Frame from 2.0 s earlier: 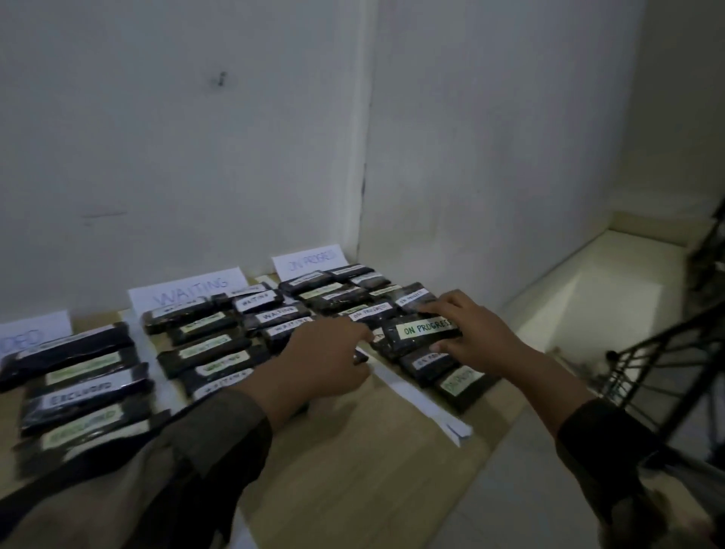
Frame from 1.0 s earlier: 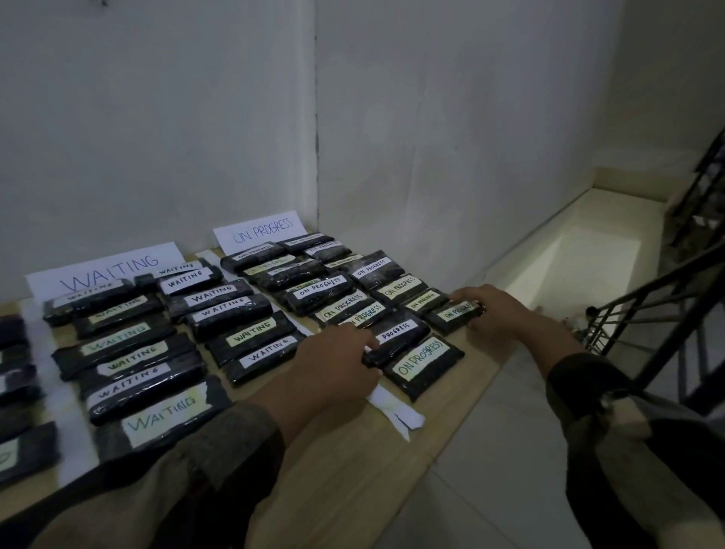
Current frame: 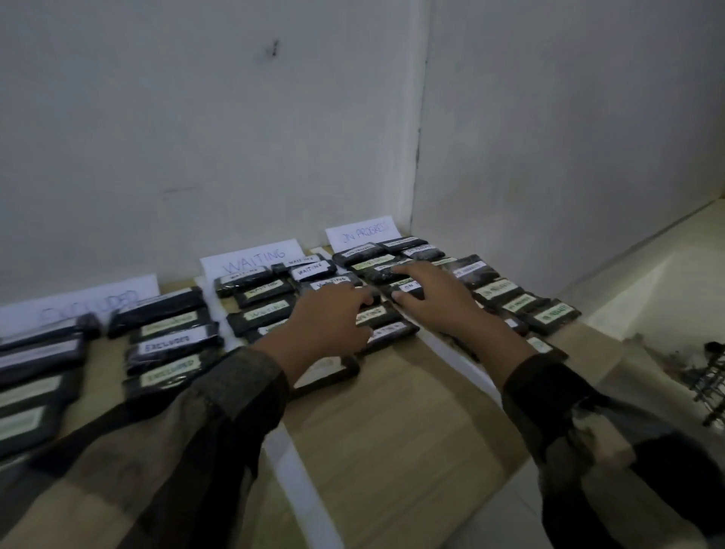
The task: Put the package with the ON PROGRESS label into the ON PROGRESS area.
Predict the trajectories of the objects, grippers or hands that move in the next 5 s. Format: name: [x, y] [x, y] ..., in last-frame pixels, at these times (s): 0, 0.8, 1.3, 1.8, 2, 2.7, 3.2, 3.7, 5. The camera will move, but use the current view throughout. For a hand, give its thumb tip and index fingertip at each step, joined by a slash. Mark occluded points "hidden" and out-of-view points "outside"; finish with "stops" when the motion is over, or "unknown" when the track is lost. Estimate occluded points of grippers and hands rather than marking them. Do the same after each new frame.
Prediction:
black package with ON PROGRESS label: hidden hidden outside outside outside outside outside [250, 288] [556, 377]
left hand: [374, 324]/[374, 292] outside outside outside outside outside outside [183, 322]/[190, 279] [482, 369]/[480, 338]
right hand: [393, 291]/[392, 267] outside outside outside outside outside outside [274, 306]/[269, 260] [580, 380]/[544, 345]

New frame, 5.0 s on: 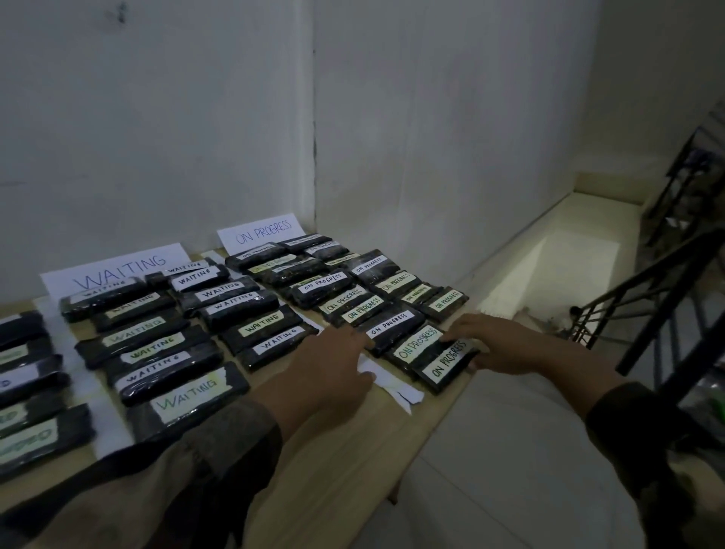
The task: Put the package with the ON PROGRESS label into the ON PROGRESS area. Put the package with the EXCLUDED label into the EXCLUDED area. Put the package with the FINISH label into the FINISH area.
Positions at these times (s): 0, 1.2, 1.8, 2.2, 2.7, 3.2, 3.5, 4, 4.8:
black package with ON PROGRESS label: [446, 362] [434, 382] hidden hidden hidden hidden hidden hidden hidden
left hand: [378, 366]/[376, 334] [297, 356]/[305, 317] outside outside unknown
right hand: [467, 362]/[437, 332] [338, 320]/[321, 293] outside outside unknown

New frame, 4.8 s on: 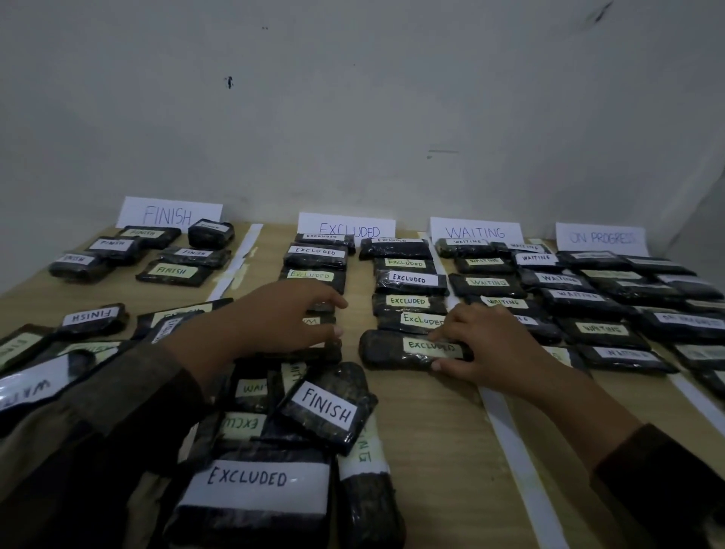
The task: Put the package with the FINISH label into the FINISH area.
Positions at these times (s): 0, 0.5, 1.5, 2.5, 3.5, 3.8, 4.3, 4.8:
long black package with yellow EXCLUDED label: [416, 351] [439, 351] stops
black package with white FINISH label: [327, 408] [320, 407] [138, 286] [34, 291] [38, 299] stops
small black package with white FINISH label: [93, 319] [93, 319] [93, 319] [93, 319] [88, 320] [70, 311] [31, 258] [123, 249]
left hand: [345, 330]/[351, 303] [287, 346]/[300, 320] [84, 295]/[83, 259] [0, 330]/outside [22, 335]/[22, 307] [52, 312]/[54, 286] [64, 275]/[63, 264] [83, 283]/[67, 257]
right hand: [427, 365]/[424, 334] [321, 424]/[319, 366] [141, 313]/[130, 246] [17, 301]/[51, 276] [86, 336]/[77, 302] [80, 317]/[44, 295] [47, 285]/[33, 236] [127, 267]/[125, 233]

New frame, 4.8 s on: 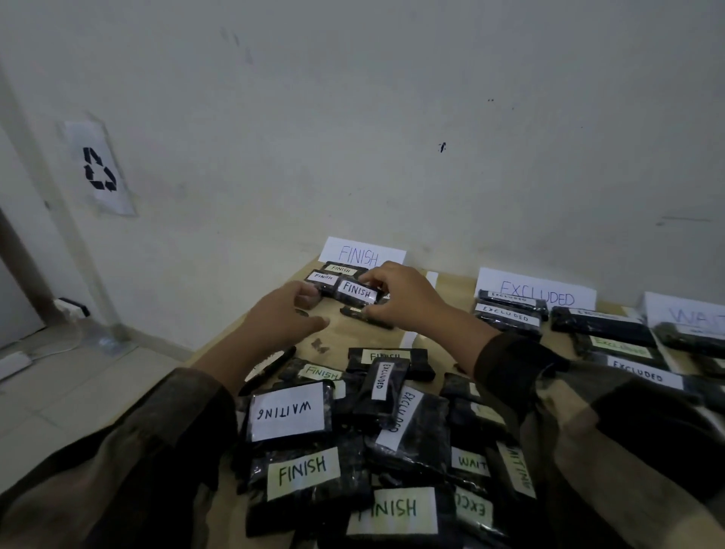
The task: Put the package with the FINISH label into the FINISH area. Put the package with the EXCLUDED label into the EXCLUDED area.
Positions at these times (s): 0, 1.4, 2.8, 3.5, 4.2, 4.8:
small black package with white FINISH label: [357, 292] [356, 323] stops
small black package with white EXCLUDED label: [381, 387] [380, 387] [428, 405] [425, 424] [447, 434] [447, 434]
left hand: [329, 318]/[319, 293] [348, 360]/[349, 343] [414, 386]/[422, 361] [394, 400]/[406, 359] [486, 414]/[496, 401] [496, 383]/[500, 346]
right hand: [358, 308]/[357, 278] [415, 378]/[369, 362] [427, 386]/[421, 352] [534, 389]/[512, 386] [526, 444]/[513, 412] [522, 410]/[510, 367]

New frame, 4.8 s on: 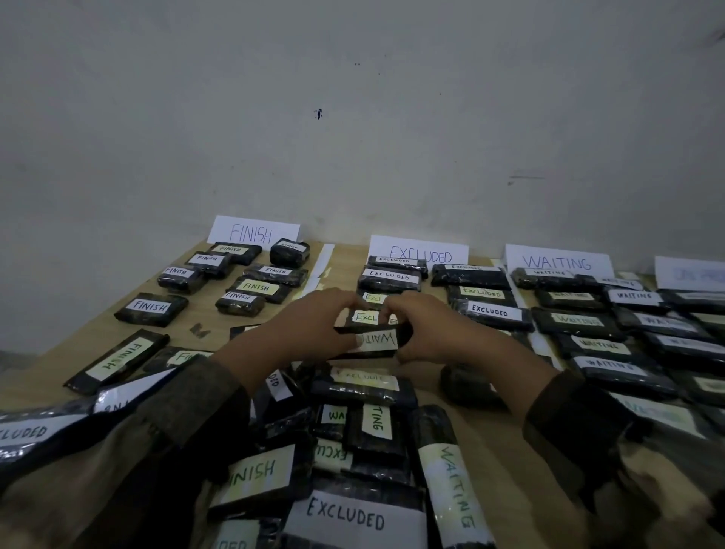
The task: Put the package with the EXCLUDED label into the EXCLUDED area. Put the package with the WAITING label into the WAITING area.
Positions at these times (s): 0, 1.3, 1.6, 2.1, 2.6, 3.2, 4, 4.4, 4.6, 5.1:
flat black package with WAITING label: [374, 340] [657, 371] outside outside outside stops
long rounded black package with WAITING label: [451, 481] [451, 481] [451, 481] [451, 481] [451, 481] [451, 481] [471, 479] [474, 431] [522, 435] outside
left hand: [364, 338]/[369, 303] [557, 366]/[557, 323] [678, 439]/[686, 389] outside [723, 486]/[721, 435] [482, 378]/[491, 341] [428, 447]/[464, 381] [456, 434]/[466, 392] [498, 438]/[512, 379] [685, 510]/[699, 450]
right hand: [390, 359]/[379, 322] [673, 404]/[656, 334] outside outside outside [519, 391]/[508, 362] [445, 504]/[450, 392] [476, 487]/[467, 405] [535, 477]/[510, 400] outside

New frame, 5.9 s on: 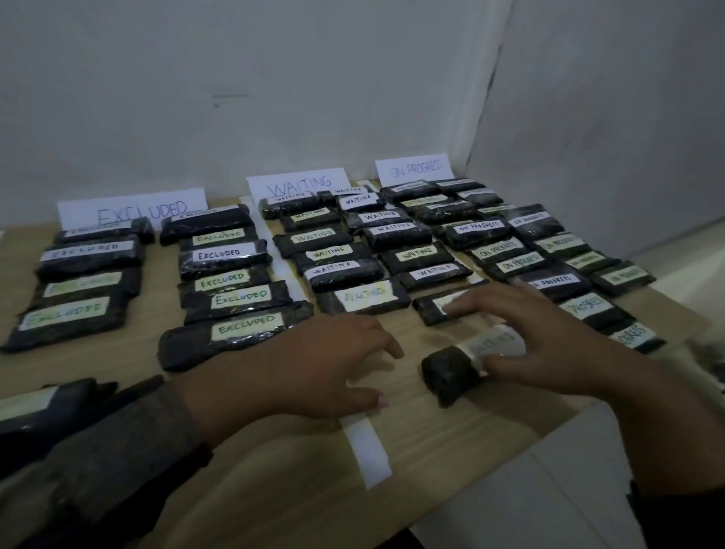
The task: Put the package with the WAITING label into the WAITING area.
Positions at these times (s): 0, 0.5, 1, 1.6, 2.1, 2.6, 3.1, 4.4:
long rounded black package with WAITING label: [473, 360] [409, 377] stops
wide black package with WAITING label: outside outside outside outside outside outside [83, 400] [299, 325]
left hand: [397, 398]/[415, 347] [205, 424]/[230, 357] outside outside outside outside outside [207, 363]/[220, 297]
right hand: [474, 365]/[439, 314] [220, 392]/[202, 353] outside/[10, 484] [7, 543]/[28, 496] outside/[21, 375] outside [71, 385]/[5, 319] [293, 367]/[265, 286]

